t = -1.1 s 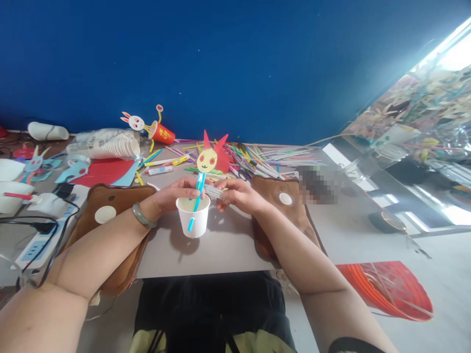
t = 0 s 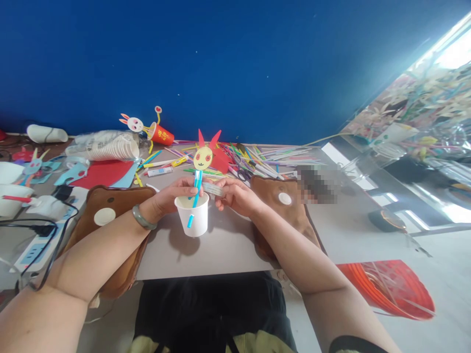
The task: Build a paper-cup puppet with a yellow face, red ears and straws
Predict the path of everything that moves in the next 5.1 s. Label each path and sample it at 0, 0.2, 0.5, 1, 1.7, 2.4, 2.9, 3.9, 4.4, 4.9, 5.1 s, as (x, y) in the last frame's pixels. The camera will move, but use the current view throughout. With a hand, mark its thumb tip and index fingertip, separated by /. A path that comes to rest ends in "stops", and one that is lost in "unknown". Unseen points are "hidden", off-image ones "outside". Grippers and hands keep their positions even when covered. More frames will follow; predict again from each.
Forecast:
left hand: (198, 191)/(200, 196) (197, 189)/(199, 194) (200, 189)/(202, 193) (199, 190)/(200, 196) (202, 197)/(206, 199) (201, 192)/(203, 196) (203, 195)/(205, 199) (199, 193)/(202, 198) (206, 201)/(207, 204) (201, 193)/(203, 198) (204, 195)/(206, 198)
right hand: (220, 191)/(218, 190) (219, 190)/(217, 189) (221, 183)/(218, 185) (222, 185)/(221, 182) (221, 189)/(226, 191) (219, 184)/(219, 182) (221, 188)/(218, 186) (221, 192)/(215, 189) (211, 200)/(219, 196) stops

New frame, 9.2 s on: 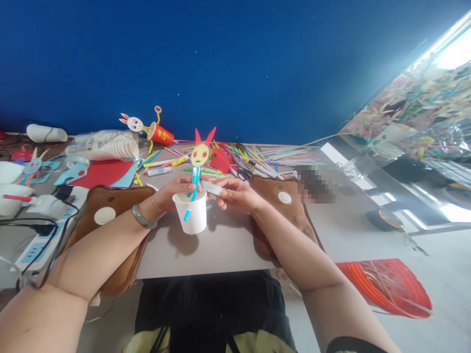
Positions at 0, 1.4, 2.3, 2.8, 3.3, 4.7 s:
white paper-cup puppet with yellow face and red ears: (194, 197) (179, 171) (173, 167) (174, 165) stops
left hand: (197, 185)/(199, 190) (181, 169)/(175, 174) (173, 165)/(163, 174) (172, 160)/(167, 166) (171, 167)/(171, 166) (215, 193)/(217, 183)
right hand: (220, 193)/(213, 189) (216, 189)/(219, 187) (213, 192)/(216, 190) (213, 193)/(216, 191) (212, 193)/(215, 191) (235, 175)/(226, 184)

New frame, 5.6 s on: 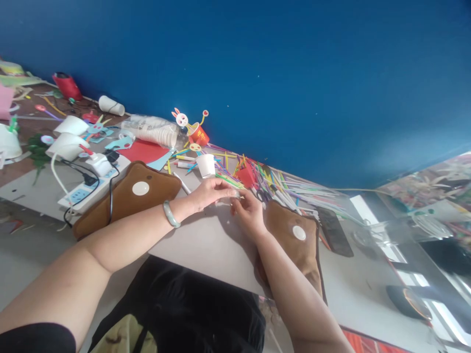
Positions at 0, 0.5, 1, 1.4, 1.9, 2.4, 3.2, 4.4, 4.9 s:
roll of clear tape: (235, 195) (243, 198) (235, 195) (237, 194) (238, 193) (238, 191) (242, 189) (240, 198) (240, 193)
brown hot-water bag with white cap: (134, 200) (134, 200) (134, 200) (134, 200) (144, 212) (138, 227) (134, 214) stops
left hand: (239, 191)/(233, 193) (240, 202)/(244, 196) (240, 196)/(233, 195) (234, 187)/(229, 190) (175, 178)/(169, 176) (183, 202)/(166, 203) (220, 176)/(218, 180) (237, 199)/(234, 195) (237, 191)/(236, 190)
right hand: (232, 198)/(232, 194) (239, 195)/(242, 197) (234, 196)/(232, 192) (238, 195)/(236, 191) (239, 193)/(237, 190) (239, 193)/(237, 190) (242, 192)/(240, 192) (238, 199)/(240, 195) (239, 195)/(240, 194)

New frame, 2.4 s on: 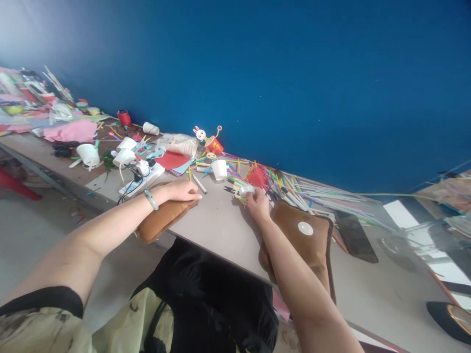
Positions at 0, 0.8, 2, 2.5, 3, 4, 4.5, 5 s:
brown hot-water bag with white cap: (168, 211) (165, 201) stops
left hand: (200, 197)/(187, 197) (230, 177)/(229, 181) (242, 193)/(241, 190) (243, 188)/(243, 188) (170, 191)/(169, 195) (135, 211)/(136, 202) (150, 212)/(150, 208) (247, 187)/(242, 188)

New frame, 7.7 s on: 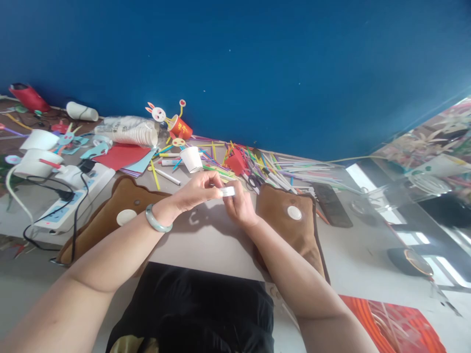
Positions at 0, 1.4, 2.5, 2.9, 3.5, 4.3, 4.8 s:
left hand: (223, 193)/(217, 190) (223, 191)/(226, 190) (227, 188)/(233, 190) stops

